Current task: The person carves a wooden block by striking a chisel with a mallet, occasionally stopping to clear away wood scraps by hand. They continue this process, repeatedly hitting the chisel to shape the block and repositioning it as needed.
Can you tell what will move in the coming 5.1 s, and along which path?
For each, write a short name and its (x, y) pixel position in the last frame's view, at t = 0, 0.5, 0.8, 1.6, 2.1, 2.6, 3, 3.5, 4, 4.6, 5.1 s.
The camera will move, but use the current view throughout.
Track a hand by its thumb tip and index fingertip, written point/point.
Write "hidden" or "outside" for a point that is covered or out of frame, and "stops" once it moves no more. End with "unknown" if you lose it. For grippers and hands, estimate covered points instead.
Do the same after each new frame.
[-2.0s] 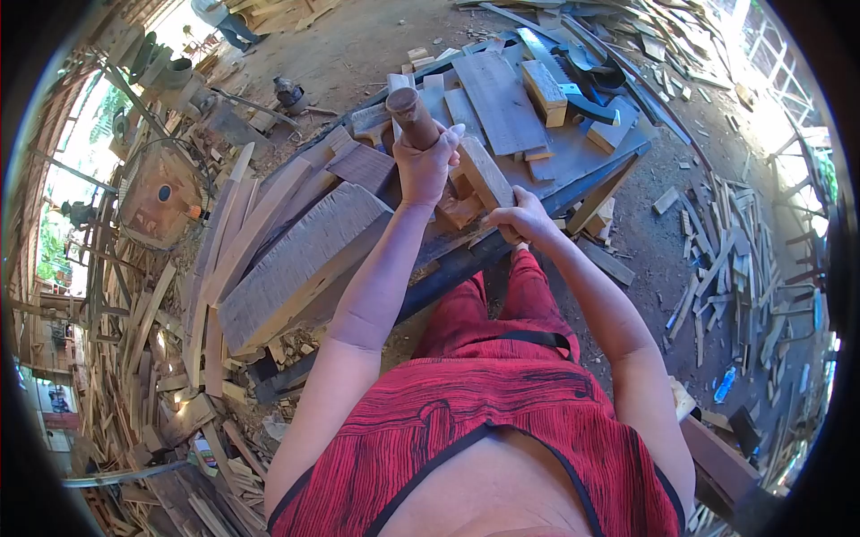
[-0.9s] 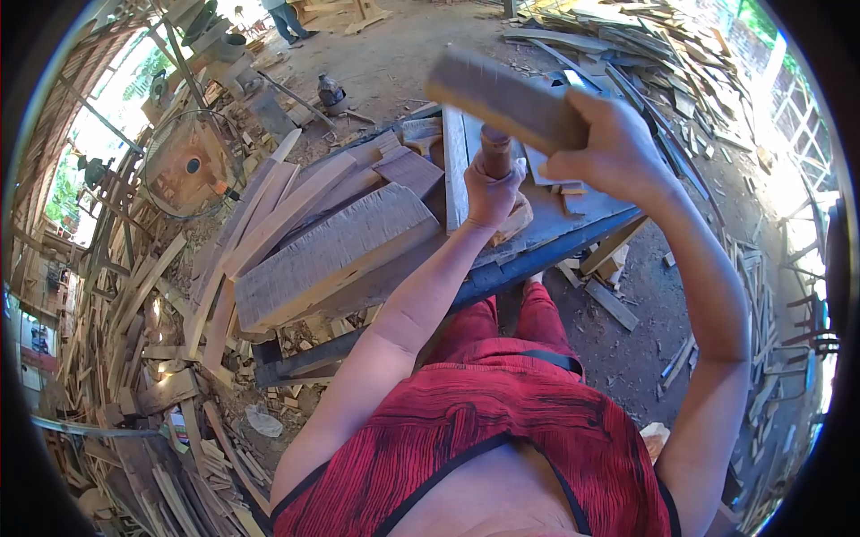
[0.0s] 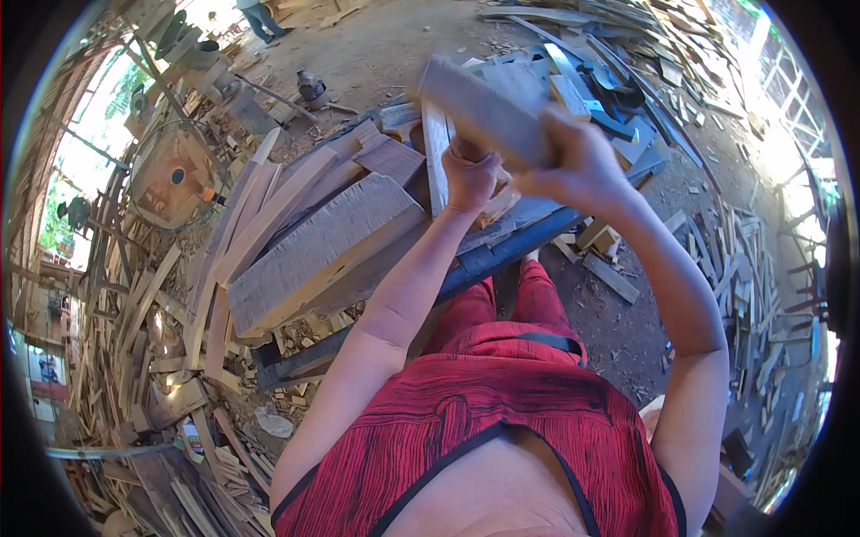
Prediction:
wooden-handled chisel: (472, 148) (411, 173) (443, 148) (490, 141) (495, 140) (420, 155) (407, 144) (449, 129) (478, 128) (478, 135) (446, 149)
rectangular wooden mallet block: (489, 117) (510, 184) (514, 181) (516, 120) (581, 67) (519, 173) (516, 186) (536, 128) (545, 20) (493, 96) (521, 151)
left hand: (498, 145)/(486, 136) (442, 156)/(428, 162) (475, 142)/(461, 148) (508, 149)/(491, 137) (506, 150)/(490, 138) (457, 160)/(445, 156) (440, 133)/(429, 140) (483, 137)/(472, 143) (502, 143)/(492, 134) (500, 153)/(491, 137) (485, 160)/(474, 164)
right hand: (515, 181)/(537, 144) (510, 223)/(527, 216) (519, 214)/(530, 212) (570, 177)/(566, 140) (568, 156)/(573, 117) (524, 213)/(538, 207) (515, 225)/(532, 222) (538, 177)/(546, 166) (541, 82)/(550, 40) (530, 162)/(543, 128) (527, 200)/(542, 186)

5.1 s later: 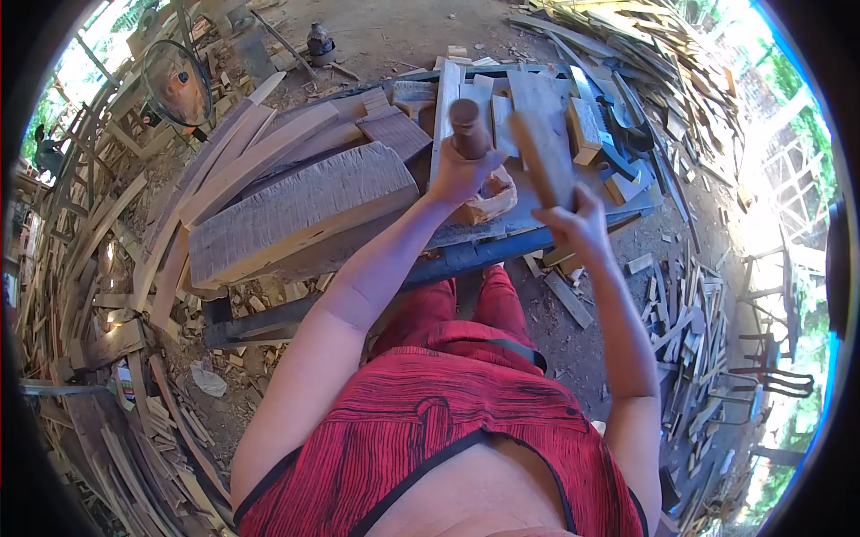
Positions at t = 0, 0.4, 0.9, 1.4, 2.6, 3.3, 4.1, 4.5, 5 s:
wooden-handled chisel: (470, 138) (465, 127) (507, 136) (508, 136) (482, 123) (500, 146) (490, 148) (456, 152) (465, 119)
rectangular wooden mallet block: (544, 162) (521, 198) (545, 114) (598, 85) (557, 161) (544, 125) (563, 143) (523, 204) (522, 205)
left hand: (506, 161)/(494, 162) (500, 146)/(487, 145) (524, 162)/(521, 150) (523, 164)/(520, 150) (511, 138)/(498, 142) (527, 158)/(517, 148) (518, 167)/(509, 159) (492, 160)/(478, 155) (501, 132)/(484, 117)
right hand: (538, 212)/(553, 202) (519, 235)/(528, 232) (564, 180)/(581, 162) (599, 163)/(608, 135) (545, 201)/(556, 190) (553, 195)/(585, 156) (564, 208)/(591, 187) (512, 245)/(536, 235) (513, 244)/(535, 236)

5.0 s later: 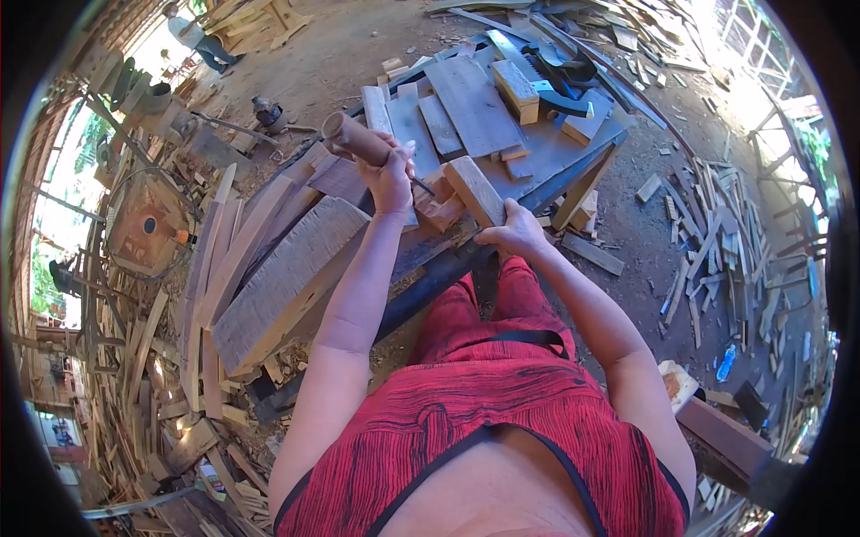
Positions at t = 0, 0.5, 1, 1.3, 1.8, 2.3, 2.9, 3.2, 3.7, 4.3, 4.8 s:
wooden-handled chisel: (371, 149) (398, 132) (387, 143) (383, 143) (391, 147) (363, 163) (378, 142) (405, 142) (406, 145) (363, 155) (393, 174)
rectangular wooden mallet block: (476, 195) (476, 61) (395, 102) (369, 49) (400, 107) (466, 190) (470, 132) (386, 95) (406, 92) (465, 183) (469, 183)
left hand: (409, 144)/(388, 138) (434, 145)/(425, 147) (424, 151)/(411, 155) (423, 152)/(412, 154) (429, 157)/(415, 159) (396, 154)/(384, 158) (413, 137)/(401, 143) (437, 146)/(436, 146) (437, 156)/(434, 153) (391, 140)/(379, 148) (419, 155)/(408, 163)
right hand: (480, 237)/(504, 218) (465, 134)/(481, 95) (441, 165)/(454, 109) (414, 133)/(432, 86) (447, 167)/(456, 119) (472, 231)/(487, 217) (477, 184)/(487, 166) (429, 135)/(449, 91) (460, 168)/(473, 113) (471, 227)/(492, 210) (475, 225)/(487, 209)

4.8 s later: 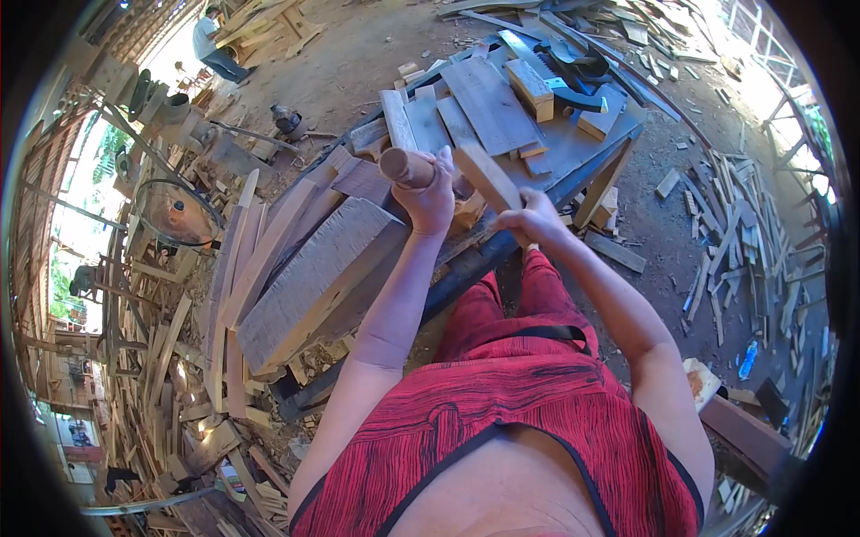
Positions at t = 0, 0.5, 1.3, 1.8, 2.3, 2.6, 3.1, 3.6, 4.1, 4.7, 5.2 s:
wooden-handled chisel: (415, 172) (429, 172) (397, 177) (406, 183) (429, 155) (401, 169) (412, 151) (402, 147) (412, 152) (418, 143) (415, 182)
rectangular wooden mallet block: (489, 180) (406, 128) (515, 171) (530, 184) (517, 182) (508, 182) (495, 172) stops
hollowed carved wooden block: (466, 209) (466, 209) (466, 209) (461, 190) (470, 196) stops
left hand: (439, 153)/(429, 161) (473, 170)/(440, 139) (437, 172)/(419, 170) (444, 178)/(428, 175) (467, 163)/(454, 161) (439, 154)/(421, 158) (449, 151)/(436, 155) (436, 139)/(424, 149) (448, 158)/(433, 159) (444, 139)/(431, 147) (458, 169)/(452, 181)
right hand: (496, 220)/(508, 205) (477, 196)/(494, 133) (539, 207)/(549, 178) (552, 214)/(561, 184) (525, 218)/(542, 189) (522, 212)/(534, 181) (502, 202)/(522, 172) stops

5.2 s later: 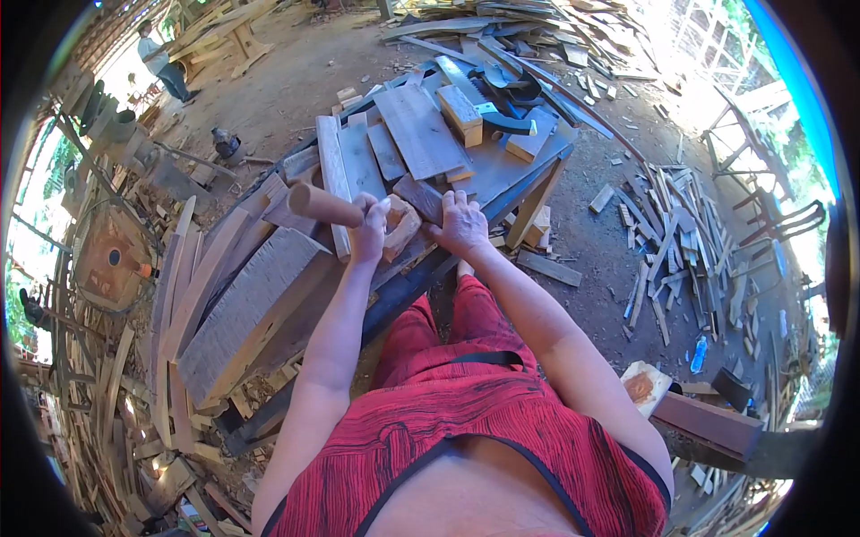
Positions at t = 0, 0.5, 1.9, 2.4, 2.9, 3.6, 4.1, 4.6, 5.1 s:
wooden-handled chisel: (341, 212) (327, 185) (298, 176) (336, 170) (333, 174) (340, 177) (342, 174) (338, 186) (328, 183)
rectangular wooden mallet block: (423, 200) (422, 200) hidden (427, 200) (303, 82) (315, 144) (287, 88) (310, 166) (286, 136)
left hand: (384, 197)/(378, 209) (368, 190)/(358, 182) (320, 165)/(312, 168) (363, 171)/(354, 177) (363, 180)/(351, 179) (366, 182)/(354, 178) (372, 183)/(360, 177) (365, 183)/(354, 177) (361, 187)/(352, 186)

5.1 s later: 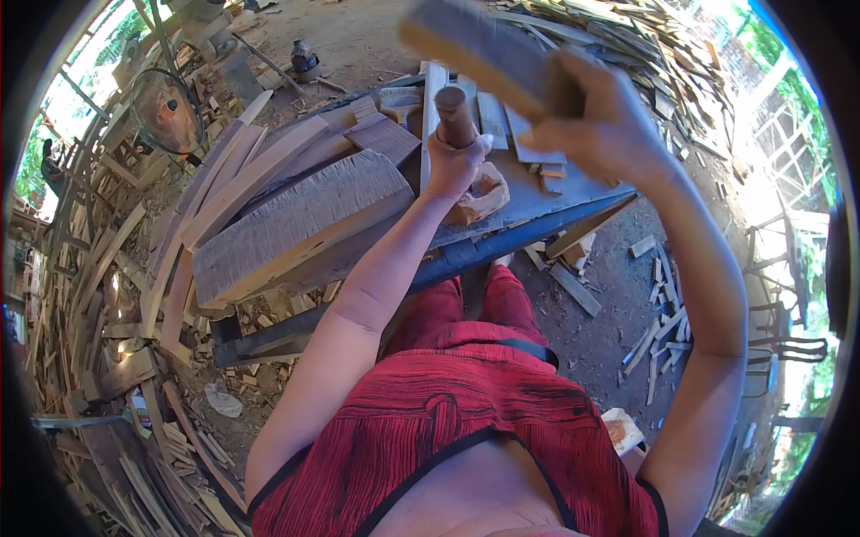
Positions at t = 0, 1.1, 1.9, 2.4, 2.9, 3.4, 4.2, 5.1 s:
wooden-handled chisel: (457, 125) (457, 129) (443, 115) (478, 134) (468, 130) (466, 127) (454, 138) (482, 126)
rectangular wooden mallet block: (492, 59) (507, 106) (507, 199) (491, 86) (480, 82) (510, 28) (452, 102) (596, 58)
left hand: (488, 142)/(479, 137) (488, 146)/(479, 143) (477, 121)/(462, 125) (505, 143)/(494, 135) (494, 144)/(482, 131) (495, 143)/(484, 132) (479, 137)/(473, 126) (508, 142)/(498, 138)
right hand: (532, 136)/(545, 93) (521, 177)/(543, 153) (503, 236)/(513, 225) (529, 124)/(539, 96) (539, 148)/(544, 102) (518, 106)/(519, 48) (494, 162)/(514, 117) (567, 112)/(579, 83)

